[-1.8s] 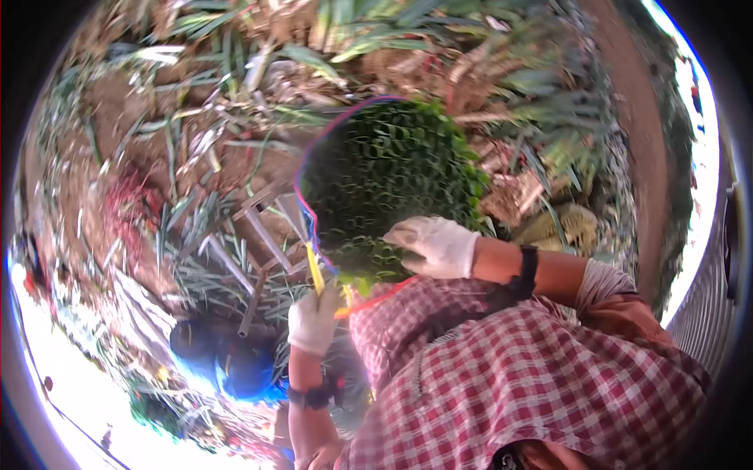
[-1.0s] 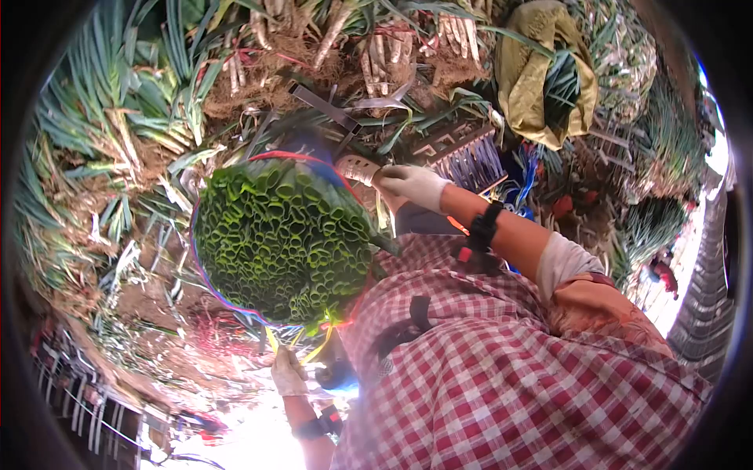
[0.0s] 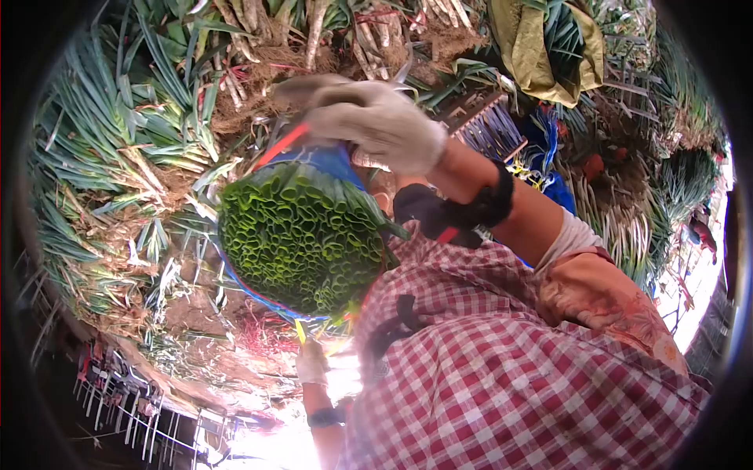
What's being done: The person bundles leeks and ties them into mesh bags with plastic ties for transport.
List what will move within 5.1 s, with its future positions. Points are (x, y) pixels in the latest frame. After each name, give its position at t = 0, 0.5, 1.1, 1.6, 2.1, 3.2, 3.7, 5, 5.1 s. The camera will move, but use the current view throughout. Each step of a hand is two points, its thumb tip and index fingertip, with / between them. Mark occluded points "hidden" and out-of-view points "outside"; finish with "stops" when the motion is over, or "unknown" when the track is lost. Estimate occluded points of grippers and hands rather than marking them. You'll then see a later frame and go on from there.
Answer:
blue mesh bag of leeks: (301, 229) (288, 241) (302, 236) (294, 249) (271, 269) (267, 297) outside (283, 296) (279, 291)
red plastic tie: (282, 143) (331, 186) (366, 205) (380, 182) (341, 196) (343, 171) (271, 299) (242, 298) (253, 334)
yellow plastic tie: (301, 333) (299, 330) (302, 328) (299, 335) (304, 342) (305, 359) (278, 463) (313, 418) (310, 419)
left hand: (307, 336)/(315, 350) (298, 332)/(309, 336) (298, 329)/(304, 323) (295, 333)/(313, 338) (306, 349)/(317, 351) (311, 372)/(326, 369) outside/(302, 469) (302, 390)/(328, 397) (302, 391)/(327, 399)
right hand: (316, 134)/(306, 136) (348, 273)/(333, 255) (398, 277)/(400, 274) (376, 284)/(374, 273) (326, 242)/(339, 228) (357, 270)/(380, 229) outside (133, 270)/(142, 256) (221, 170)/(216, 168)

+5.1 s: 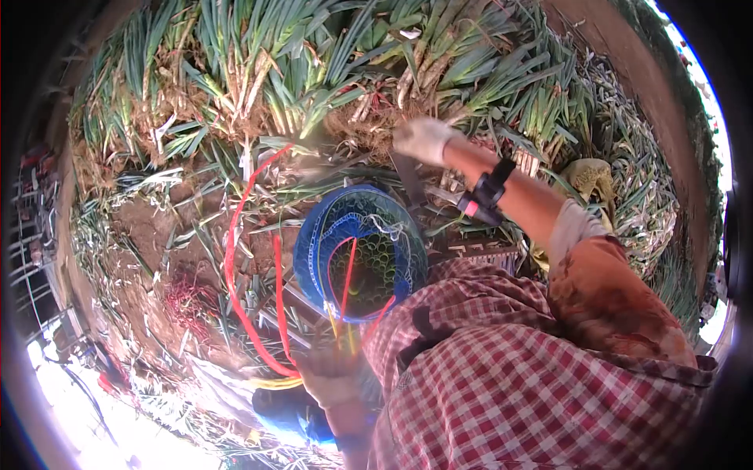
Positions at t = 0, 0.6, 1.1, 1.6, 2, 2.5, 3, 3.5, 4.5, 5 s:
blue mesh bag of leeks: (360, 251) (354, 251) (309, 285) (303, 339) (297, 347) (313, 331) (324, 305) (319, 311) (328, 279) (331, 277)
red plastic tie: (233, 282) (281, 318) (259, 355) (248, 411) (223, 356) (247, 308) (244, 296) (282, 286) (341, 267) (362, 259)
yellow plastic tie: (280, 382) (278, 377) (255, 400) (239, 464) (202, 405) (218, 336) (263, 299) (256, 286) (313, 309) (341, 275)
left hand: (293, 350)/(319, 369) (289, 358)/(317, 379) (274, 386)/(317, 406) (247, 452)/outside (198, 411)/(244, 430) (338, 332)/(304, 318) (316, 321)/(334, 335) (330, 283)/(333, 279) (308, 290)/(324, 275) (305, 293)/(321, 285)
right hand: (414, 150)/(401, 145) (409, 228)/(411, 227) (351, 331)/(302, 325) (330, 423)/(349, 407) (344, 379)/(347, 364) (273, 324)/(286, 331) (273, 278)/(295, 279) (235, 332)/(272, 341) (364, 247)/(382, 231) (439, 220)/(449, 216)

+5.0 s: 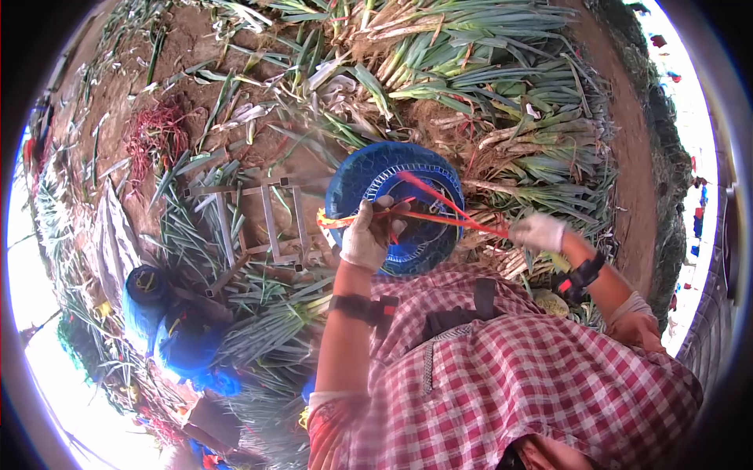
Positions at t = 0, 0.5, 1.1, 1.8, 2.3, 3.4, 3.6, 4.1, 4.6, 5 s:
blue mesh bag of leeks: (394, 208) (396, 206) (393, 207) (395, 210) (390, 211) (394, 210) (395, 208) (392, 204) (394, 198) (384, 197)
red plastic tie: (441, 216) (407, 222) (402, 229) (373, 224) (401, 197) (408, 217) (417, 204) (422, 201) (406, 203) (396, 203)
yellow plastic tie: (406, 214) (331, 185) (383, 220) (399, 244) (396, 228) (385, 233) (400, 223) (398, 290) (372, 245) (363, 263)
left hand: (365, 200)/(390, 205) (360, 205)/(378, 206) (343, 233)/(366, 238) (379, 208)/(376, 203) (344, 215)/(367, 217) (340, 233)/(351, 239) (388, 250)/(389, 217) (388, 240)/(382, 232) (362, 226)/(359, 209) (327, 222)/(322, 216)
right hand: (513, 237)/(514, 241) (400, 189)/(376, 170) (405, 178)/(404, 177) (321, 219)/(308, 217) (420, 232)/(423, 229) (428, 194)/(426, 190) (429, 236)/(428, 231) (412, 247)/(403, 231) (384, 247)/(375, 227) (355, 212)/(357, 217)

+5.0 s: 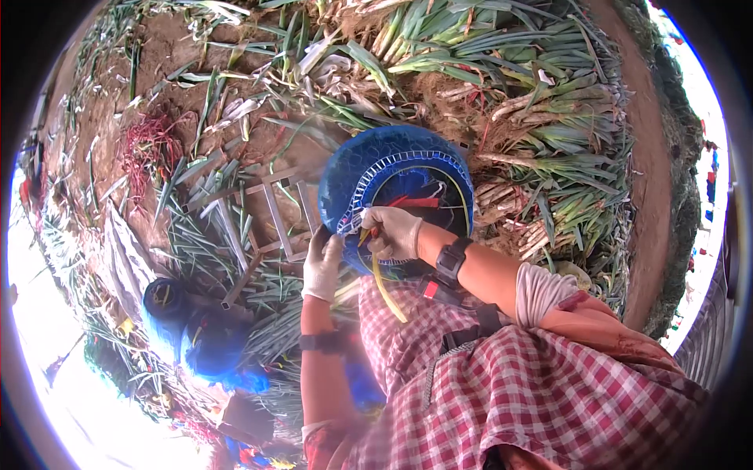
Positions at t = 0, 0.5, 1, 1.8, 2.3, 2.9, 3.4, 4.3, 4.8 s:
blue mesh bag of leeks: (395, 197) (419, 197) (404, 198) (403, 201) (410, 197) (412, 196) (399, 200) (401, 210) (414, 200)
red plastic tie: (409, 203) (440, 199) (419, 232) (380, 227) (417, 238) (394, 213) (397, 214) (403, 217) (408, 228)
yellow plastic tie: (379, 276) (400, 271) (408, 296) (397, 275) (405, 283) (393, 226) (390, 226) stops
left hand: (334, 234)/(329, 224) (406, 218)/(365, 175) (372, 202)/(349, 175) (366, 217)/(319, 202) (386, 215)/(346, 172) (387, 212)/(354, 179) (393, 220)/(360, 189) (396, 231)/(344, 202) (361, 206)/(332, 200)
right hand: (364, 220)/(367, 225) (408, 192)/(400, 212) (441, 252)/(453, 246) (378, 215)/(378, 225) (411, 284)/(429, 279) (400, 208)/(395, 208) (390, 194)/(383, 205) (451, 246)/(440, 215) (453, 187)/(459, 144)

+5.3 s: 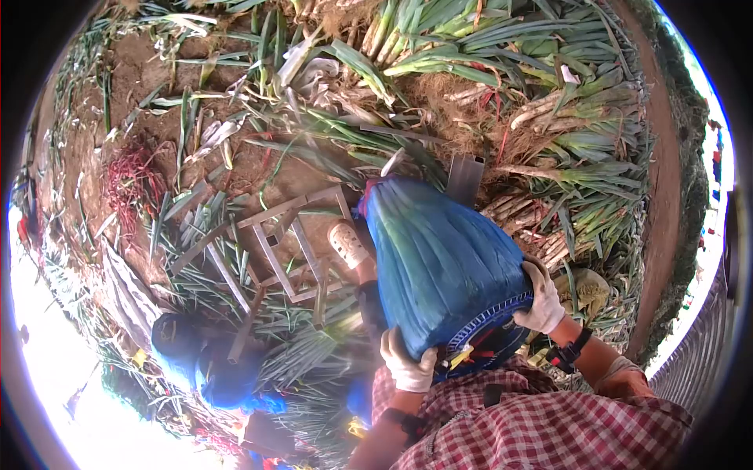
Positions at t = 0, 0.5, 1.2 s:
blue mesh bag of leeks: (445, 273) (425, 263) (449, 271)
red plastic tie: (480, 355) (443, 357) (449, 306)
yellow plastic tie: (459, 357) (408, 371) hidden
left hand: (438, 347)/(394, 328) (380, 364)/(349, 348) (439, 354)/(436, 333)
right hand: (517, 311)/(526, 264) (478, 331)/(484, 286) (482, 353)/(470, 332)

